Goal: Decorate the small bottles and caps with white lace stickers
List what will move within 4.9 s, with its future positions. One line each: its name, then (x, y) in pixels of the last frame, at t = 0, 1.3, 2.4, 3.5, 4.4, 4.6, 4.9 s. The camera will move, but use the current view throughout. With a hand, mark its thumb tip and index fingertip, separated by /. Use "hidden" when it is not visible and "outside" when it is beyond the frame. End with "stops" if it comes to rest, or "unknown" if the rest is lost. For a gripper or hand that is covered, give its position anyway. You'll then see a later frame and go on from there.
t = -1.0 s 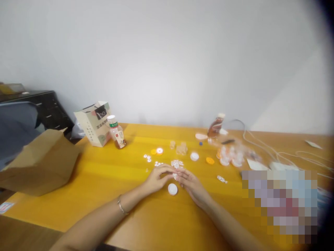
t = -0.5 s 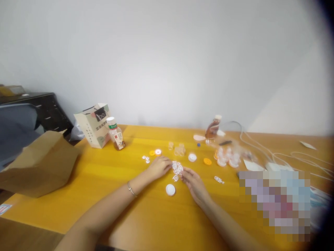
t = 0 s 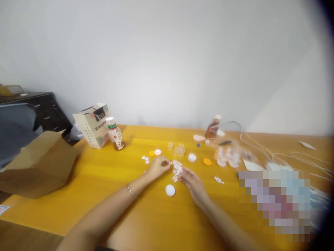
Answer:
left hand: (172, 164)/(170, 165) (172, 175)/(171, 170) (173, 174)/(174, 170) (173, 173)/(173, 171) (173, 174)/(174, 173) (173, 174)/(175, 172) (174, 175)/(177, 171)
right hand: (182, 172)/(182, 168) (176, 175)/(177, 172) (175, 177)/(174, 172) stops

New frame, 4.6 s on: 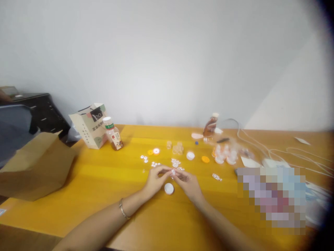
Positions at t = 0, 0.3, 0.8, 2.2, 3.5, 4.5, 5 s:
white round cap: (169, 188) (169, 188) (169, 188) (169, 186) (171, 179) (173, 174) (173, 176)
white lace sticker: (173, 173) (173, 172) (172, 173) (168, 179) (170, 177) (172, 172) (171, 173)
small clear plastic cup: (169, 144) (169, 144) (169, 144) (169, 144) (169, 144) (164, 165) (167, 170)
left hand: (171, 172)/(173, 170) (172, 174)/(175, 169) (170, 173)/(175, 170) (169, 180)/(170, 177) (171, 180)/(174, 173) (165, 166)/(164, 159) (170, 175)/(170, 167)
right hand: (172, 175)/(170, 170) (174, 176)/(171, 168) (173, 176)/(170, 170) (170, 191)/(171, 186) (170, 185)/(169, 179) (172, 178)/(171, 171) (171, 181)/(170, 173)

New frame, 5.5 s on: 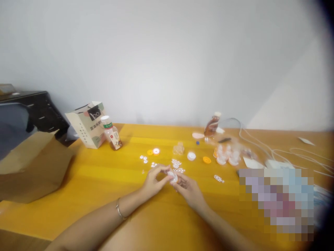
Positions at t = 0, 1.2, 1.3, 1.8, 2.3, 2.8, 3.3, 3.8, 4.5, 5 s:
white round cap: (173, 178) (173, 180) (174, 179) (173, 181) (172, 181) (175, 180) (178, 173) (175, 178) (175, 182) (174, 181)
orange round base cap: hidden hidden hidden (173, 186) (173, 186) (178, 182) (182, 175) (178, 181) stops
small clear plastic cup: (170, 173) (171, 174) (171, 174) (171, 175) (171, 174) (168, 171) (165, 174) (165, 182) stops
left hand: (171, 177)/(171, 169) (171, 178)/(170, 173) (172, 177)/(168, 174) (169, 175)/(168, 171) (169, 176)/(167, 172) (172, 177)/(169, 166) (167, 179)/(168, 172) (169, 182)/(175, 168) (172, 188)/(176, 176) (171, 178)/(173, 176)
right hand: (172, 182)/(169, 174) (171, 186)/(169, 178) (171, 185)/(170, 175) (176, 183)/(173, 185) (176, 182)/(167, 180) (172, 183)/(172, 175) (176, 177)/(179, 169) (173, 183)/(173, 172) (173, 188)/(179, 177) (173, 185)/(173, 174)

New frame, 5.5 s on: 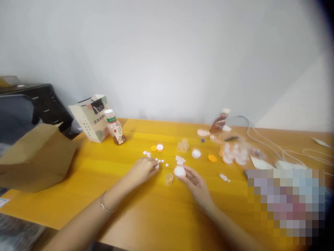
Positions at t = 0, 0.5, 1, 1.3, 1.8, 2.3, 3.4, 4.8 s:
white round cap: (180, 172) (175, 176) (176, 179) (176, 181) (175, 177) (170, 167) (175, 176) (177, 181)
right hand: (181, 176)/(181, 166) (178, 181)/(178, 169) (177, 185)/(183, 178) (178, 186)/(183, 180) (180, 182)/(182, 177) (183, 181)/(182, 172) (179, 182)/(180, 172) (179, 188)/(180, 177)

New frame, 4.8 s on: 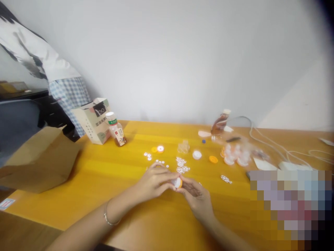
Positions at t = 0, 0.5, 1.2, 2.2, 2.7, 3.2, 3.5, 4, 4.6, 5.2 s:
white round cap: (177, 183) (177, 182) (177, 181) (183, 170) (178, 177) (179, 180) (178, 181) (181, 182) (180, 173) (181, 174)
white lace sticker: hidden hidden hidden (160, 173) (173, 173) (174, 177) (174, 179) (166, 169) (175, 176) (174, 175)
left hand: (175, 185)/(183, 174) (175, 187)/(182, 175) (173, 184)/(181, 176) (161, 175)/(163, 174) (173, 177)/(174, 170) (173, 180)/(175, 177) (173, 181)/(175, 177) (166, 171)/(168, 164) (172, 181)/(179, 173) (172, 179)/(177, 171)
right hand: (179, 189)/(180, 178) (179, 188)/(180, 179) (179, 186)/(180, 178) (189, 174)/(186, 165) (184, 180)/(179, 171) (183, 183)/(179, 174) (183, 185)/(176, 175) (187, 185)/(178, 175) (186, 177)/(182, 169) (186, 177)/(183, 174)

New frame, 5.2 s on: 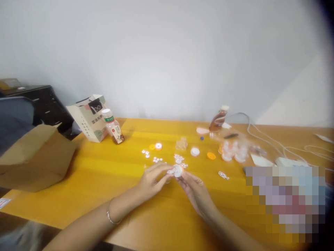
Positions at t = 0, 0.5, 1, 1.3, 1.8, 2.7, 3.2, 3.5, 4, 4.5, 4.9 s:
white round cap: (178, 171) (177, 171) (184, 163) (180, 166) (178, 169) (175, 175) (176, 177) stops
orange round base cap: hidden hidden hidden (184, 167) (182, 169) (178, 177) (179, 178) (178, 179) (179, 180) (177, 183) (177, 182)
white lace sticker: (171, 172) (172, 173) (180, 161) (176, 166) (173, 169) (171, 171) (171, 172) (171, 172) (172, 172) (173, 173) (175, 171)
small clear plastic cup: hidden hidden (168, 176) (167, 165) (169, 168) (170, 170) (170, 172) (171, 171) (172, 171) (173, 172) (175, 171)
left hand: (170, 176)/(174, 168) (170, 176)/(176, 170) (169, 177)/(172, 169) (168, 169)/(167, 160) (171, 175)/(172, 164) (170, 173)/(174, 164) (172, 175)/(173, 167) (173, 174)/(174, 165) (172, 173)/(171, 165) (171, 171)/(172, 165) (172, 172)/(174, 162)
right hand: (183, 173)/(180, 170) (182, 175)/(179, 171) (190, 166)/(188, 162) (186, 169)/(184, 161) (183, 173)/(181, 163) (178, 176)/(176, 169) (176, 181)/(178, 172) (175, 183)/(180, 177) (176, 183)/(180, 176) (178, 180)/(180, 178) (181, 175)/(178, 175)

